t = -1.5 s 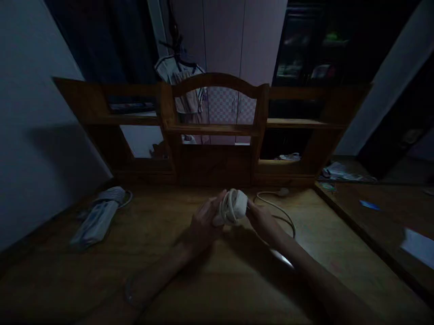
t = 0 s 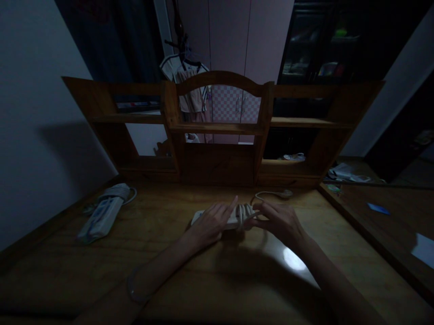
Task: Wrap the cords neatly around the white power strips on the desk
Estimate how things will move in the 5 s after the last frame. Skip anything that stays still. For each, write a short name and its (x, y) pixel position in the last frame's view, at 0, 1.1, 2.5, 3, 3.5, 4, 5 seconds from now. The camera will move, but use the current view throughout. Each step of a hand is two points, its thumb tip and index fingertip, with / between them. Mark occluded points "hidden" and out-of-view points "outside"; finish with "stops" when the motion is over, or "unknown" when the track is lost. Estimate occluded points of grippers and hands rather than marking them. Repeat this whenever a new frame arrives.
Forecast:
white power strip with cord: (227, 218) (209, 195) (222, 201) (235, 219) (244, 245) (242, 243) (212, 211)
left hand: (221, 225)/(238, 202) (221, 205)/(215, 196) unknown
right hand: (251, 222)/(255, 213) (242, 209)/(243, 211) (232, 251)/(226, 245) (254, 222)/(264, 223) (252, 236)/(268, 226) (250, 219)/(261, 228) (250, 211)/(244, 203)

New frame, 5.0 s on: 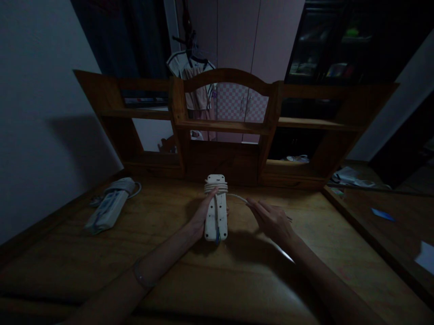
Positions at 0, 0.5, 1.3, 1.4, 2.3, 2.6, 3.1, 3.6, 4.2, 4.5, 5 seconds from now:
white power strip with cord: (216, 209) (217, 208) (222, 205) (223, 205) (228, 207) (226, 203) (224, 197) (215, 197) (222, 206) (226, 215) (233, 219)
left hand: (218, 191)/(227, 201) (218, 190)/(230, 205) (232, 201)/(226, 192) (237, 209)/(226, 191) (236, 216)/(226, 198) (232, 213)/(224, 195) (228, 206)/(220, 188) (215, 204)/(213, 192) (224, 214)/(225, 204) (228, 218)/(235, 208) (228, 225)/(237, 214)
right hand: (254, 210)/(248, 202) (259, 210)/(252, 200) (252, 221)/(240, 209) (252, 220)/(242, 209) (248, 227)/(241, 224) (246, 225)/(236, 216) (242, 223)/(236, 216) (240, 233)/(233, 211) (237, 233)/(232, 218) (245, 222)/(242, 221) (230, 270)/(222, 268)

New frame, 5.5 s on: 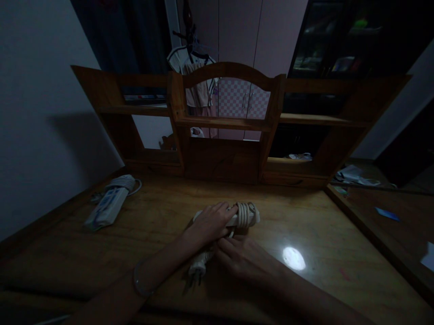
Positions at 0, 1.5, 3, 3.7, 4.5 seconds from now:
white power strip with cord: (231, 218) (237, 227) (239, 235) stops
left hand: (225, 224)/(236, 213) (234, 225)/(236, 219) (241, 255)/(242, 226) stops
right hand: (223, 255)/(222, 256) (241, 216)/(237, 210) (245, 212)/(239, 217) (245, 213)/(246, 224) (244, 217)/(246, 225)

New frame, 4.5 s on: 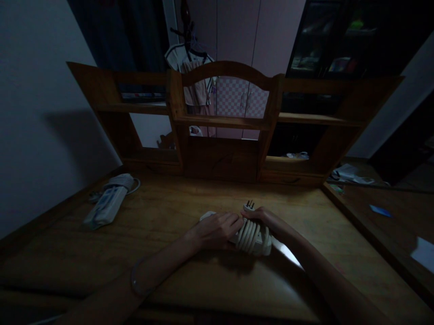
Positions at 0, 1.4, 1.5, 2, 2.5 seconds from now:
white power strip with cord: (241, 233) (241, 234) (240, 233) (239, 229) (230, 208)
left hand: (242, 250)/(242, 225) (244, 252)/(250, 210) (244, 251)/(250, 210) (243, 246)/(249, 207) (240, 222)/(230, 185)
right hand: (243, 214)/(245, 222) (243, 212)/(242, 221) (244, 211)/(241, 219) (246, 207)/(242, 213) (254, 203)/(254, 183)

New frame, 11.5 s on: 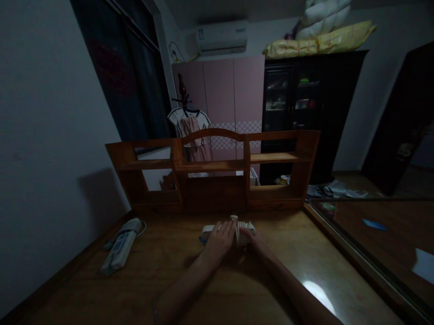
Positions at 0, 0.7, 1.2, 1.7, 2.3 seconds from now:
white power strip with cord: (231, 232) (254, 227) (260, 230) (262, 228) (262, 226)
left hand: (230, 238)/(237, 221) (258, 220)/(256, 215) (265, 219)/(251, 212) (268, 217)/(249, 207) (267, 219)/(252, 207)
right hand: (241, 229)/(240, 230) (284, 204)/(282, 203) (275, 216)/(273, 216) (275, 220)/(277, 215) (271, 222)/(271, 220)

